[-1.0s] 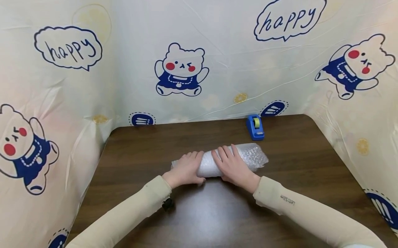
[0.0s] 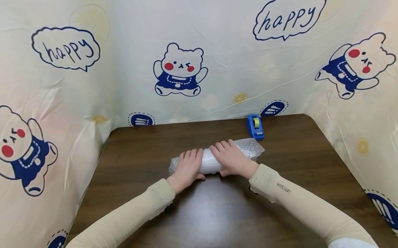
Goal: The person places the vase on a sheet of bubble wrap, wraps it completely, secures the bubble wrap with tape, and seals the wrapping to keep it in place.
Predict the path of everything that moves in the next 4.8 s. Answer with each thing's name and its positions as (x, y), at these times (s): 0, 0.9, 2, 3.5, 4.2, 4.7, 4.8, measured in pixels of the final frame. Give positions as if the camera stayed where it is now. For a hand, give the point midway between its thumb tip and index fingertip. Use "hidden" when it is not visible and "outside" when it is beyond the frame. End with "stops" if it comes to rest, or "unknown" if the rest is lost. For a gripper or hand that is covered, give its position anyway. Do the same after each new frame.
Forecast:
right hand: (209, 160) (209, 166) (209, 162) (209, 160) (249, 127) (256, 129) (255, 129)

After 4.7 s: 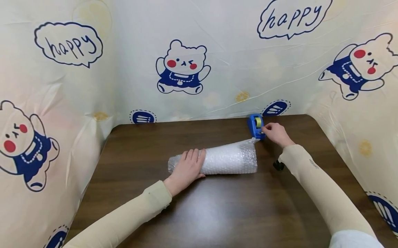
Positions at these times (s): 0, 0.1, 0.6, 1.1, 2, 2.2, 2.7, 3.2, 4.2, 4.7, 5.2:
right hand: (258, 129) (257, 129) (255, 130) (255, 129) (255, 127) (255, 127) (255, 129) (256, 131) (258, 138) stops

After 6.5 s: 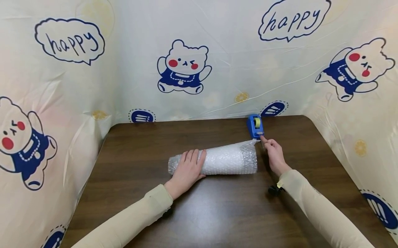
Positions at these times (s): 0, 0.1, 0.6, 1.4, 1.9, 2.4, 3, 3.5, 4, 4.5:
right hand: (260, 145) (259, 145) (256, 144) (263, 144) (263, 140) (257, 135) (257, 133) (256, 135) (256, 139) (255, 139)

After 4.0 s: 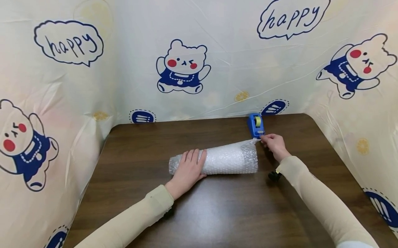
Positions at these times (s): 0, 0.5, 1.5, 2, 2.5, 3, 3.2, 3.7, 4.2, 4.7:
strip of clear tape: (260, 134) (260, 135) (259, 137) (259, 139) (265, 128) (252, 120) (247, 118) (226, 126) (211, 132) (210, 138)
right hand: (256, 138) (256, 138) (255, 139) (255, 141) (260, 131) (247, 120) (242, 117) (223, 126) (208, 133) (207, 138)

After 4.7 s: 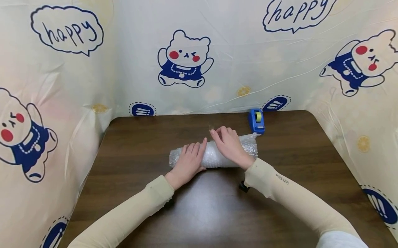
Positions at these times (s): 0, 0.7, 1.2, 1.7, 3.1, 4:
strip of clear tape: (211, 134) (212, 144) (215, 148) (217, 149) hidden hidden
right hand: (208, 133) (207, 146) (213, 154) (218, 157) (217, 165) (219, 163)

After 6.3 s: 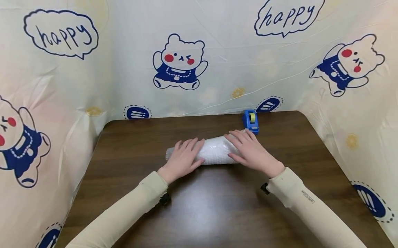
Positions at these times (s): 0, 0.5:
right hand: (222, 146) (233, 144)

